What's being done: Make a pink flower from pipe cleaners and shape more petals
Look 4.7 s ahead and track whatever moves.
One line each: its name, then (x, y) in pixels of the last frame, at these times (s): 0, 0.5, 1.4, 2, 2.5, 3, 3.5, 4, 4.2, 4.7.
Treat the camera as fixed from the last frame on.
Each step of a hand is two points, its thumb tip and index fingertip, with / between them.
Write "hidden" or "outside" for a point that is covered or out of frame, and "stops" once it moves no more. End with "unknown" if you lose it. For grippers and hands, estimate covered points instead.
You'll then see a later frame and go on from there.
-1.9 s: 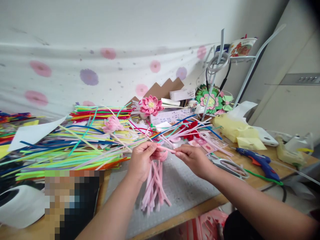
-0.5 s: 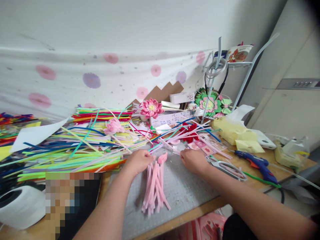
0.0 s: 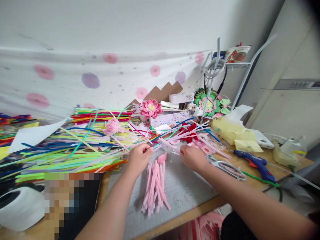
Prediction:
pale pink pipe cleaner: hidden (167, 154) (173, 162) (172, 161) (173, 161) (175, 164) (174, 162) (175, 178) (172, 176) (166, 151)
left hand: (152, 148)/(150, 156) (165, 151)/(166, 150) (159, 147)/(160, 149) (157, 147)/(158, 149) (155, 145)/(157, 150) (152, 144)/(153, 148) (155, 157)/(151, 162) (164, 152)/(166, 157) (164, 152)/(165, 157) (161, 148)/(162, 151)
right hand: (183, 152)/(183, 155) (171, 159)/(170, 158) (175, 155)/(168, 154) (172, 159)/(168, 155) (174, 160)/(174, 162) (175, 160)/(177, 162) (175, 164)/(171, 161) (178, 172)/(172, 177) (174, 175)/(169, 178) (175, 154)/(172, 156)

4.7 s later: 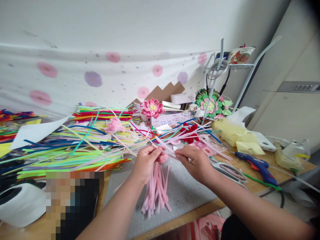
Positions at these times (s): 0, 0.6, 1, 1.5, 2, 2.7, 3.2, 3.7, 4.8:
bundle of short pink pipe cleaners: (157, 191) (157, 191) (157, 191) (157, 191) (157, 191) (157, 191) (166, 191) (165, 185) (188, 163)
pale pink pipe cleaner: (167, 151) (167, 152) (166, 151) (164, 149) (165, 149) (166, 151) (123, 184) stops
left hand: (162, 148)/(163, 151) (160, 148)/(161, 150) (157, 145)/(158, 148) (154, 144)/(152, 145) (153, 144)/(151, 145) (158, 145)/(157, 143) (173, 181)/(158, 159) (162, 188)/(162, 180) (196, 175)/(192, 166)
right hand: (177, 155)/(173, 156) (176, 158)/(173, 160) (177, 155)/(173, 147) (175, 157)/(172, 144) (177, 153)/(179, 155) (180, 161)/(182, 165) (197, 151)/(194, 154) (221, 150)/(220, 153) (188, 185)/(183, 144)

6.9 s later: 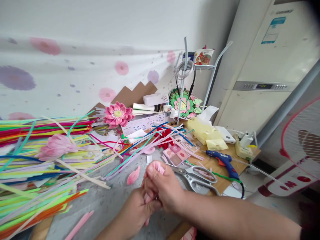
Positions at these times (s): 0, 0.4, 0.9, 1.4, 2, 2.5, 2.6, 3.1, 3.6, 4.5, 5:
bundle of short pink pipe cleaners: (153, 183) (154, 192) (152, 190) (141, 203) stops
long pale pink pipe cleaner: hidden hidden hidden hidden hidden (189, 66) (202, 73) (138, 180) (136, 180) (137, 176) (137, 175)
left hand: (162, 203)/(154, 208) (162, 206)/(154, 206) (146, 209)/(145, 204) (139, 224)/(139, 199) (138, 194)/(140, 195) (129, 175)/(135, 176) (132, 180)/(140, 176) (134, 181)/(142, 179) (127, 174)/(131, 176) (122, 170)/(120, 180) (120, 171)/(117, 174)
right hand: (149, 167)/(145, 177) (155, 160)/(154, 162) (154, 149)/(150, 151) unknown

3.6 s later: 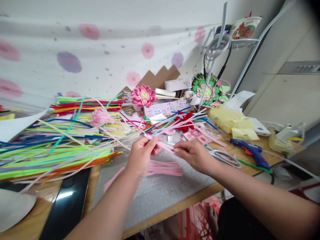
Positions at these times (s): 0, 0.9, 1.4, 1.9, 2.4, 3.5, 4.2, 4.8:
long pale pink pipe cleaner: (164, 145) (165, 143) (165, 142) (175, 177) (150, 155) (155, 175) (157, 179) (157, 168)
left hand: (157, 138)/(160, 142) (153, 136)/(151, 143) (152, 136)/(149, 138) (177, 163)/(179, 159) (156, 134)/(160, 140) (171, 147)/(170, 157) (169, 145)/(170, 146) (174, 151)/(179, 161)
right hand: (174, 151)/(174, 155) (183, 151)/(179, 143) (186, 148)/(179, 146) (184, 155)/(182, 156) (174, 171)/(173, 171) (167, 156)/(169, 157) (174, 156)/(170, 155) (196, 134)/(192, 136)

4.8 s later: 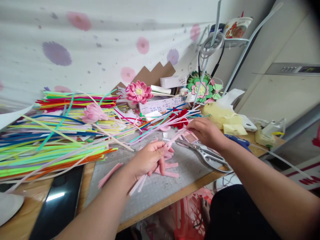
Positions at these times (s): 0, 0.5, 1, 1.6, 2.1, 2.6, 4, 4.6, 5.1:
long pale pink pipe cleaner: (153, 162) (158, 161) (149, 155) (157, 155) (152, 150) (158, 149) (159, 159) (158, 156) (159, 160)
short pink pipe cleaner: hidden hidden hidden hidden (186, 133) (174, 140) (162, 152) (167, 148) (173, 146)
left hand: (169, 146)/(173, 155) (167, 143)/(170, 152) (149, 131)/(155, 137) (162, 140)/(167, 147) (153, 134)/(158, 138) (162, 138)/(167, 143) (168, 152)/(173, 139) (162, 158)/(175, 141) (170, 153)/(178, 149)
right hand: (189, 129)/(186, 131) (189, 128)/(183, 126) (172, 163)/(173, 165) (193, 131)/(190, 135) (185, 131)/(186, 132) (182, 140)/(182, 143) (175, 142)/(172, 144) (184, 150)/(180, 152) (191, 130)/(187, 132)

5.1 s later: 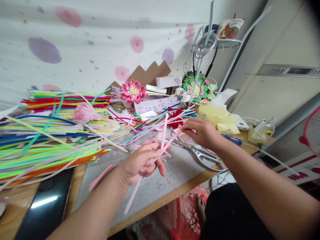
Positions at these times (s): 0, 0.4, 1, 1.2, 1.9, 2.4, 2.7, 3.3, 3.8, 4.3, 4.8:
long pale pink pipe cleaner: (151, 161) (144, 150) (142, 152) (148, 155) (146, 172) (150, 173) (150, 172) (147, 178) (147, 174) (148, 174) (146, 171)
short pink pipe cleaner: (166, 146) (144, 132) (142, 132) (148, 132) (161, 148) (159, 149) (157, 144) (175, 165) (174, 166) (174, 166) (170, 171)
short pink pipe cleaner: hidden hidden (172, 145) (181, 127) (185, 157) (171, 175) (166, 178) (157, 151) (165, 154) (170, 149) (172, 150)
left hand: (163, 153)/(171, 150) (151, 138)/(154, 140) (149, 138)/(152, 139) (157, 145)/(160, 141) (164, 152)/(167, 155) (167, 155)/(170, 153) (165, 152)/(163, 157) (168, 164)/(174, 162) (167, 160)/(175, 155) (168, 161)/(176, 159) (165, 157)/(173, 158)
right hand: (184, 130)/(181, 132) (167, 137)/(169, 138) (183, 142)/(178, 142) (186, 138)/(180, 132) (173, 152)/(169, 156) (164, 157)/(164, 155) (160, 161)/(158, 160) (165, 148)/(159, 151) (175, 149)/(175, 153) (180, 142)/(184, 148) (183, 148)/(182, 151)

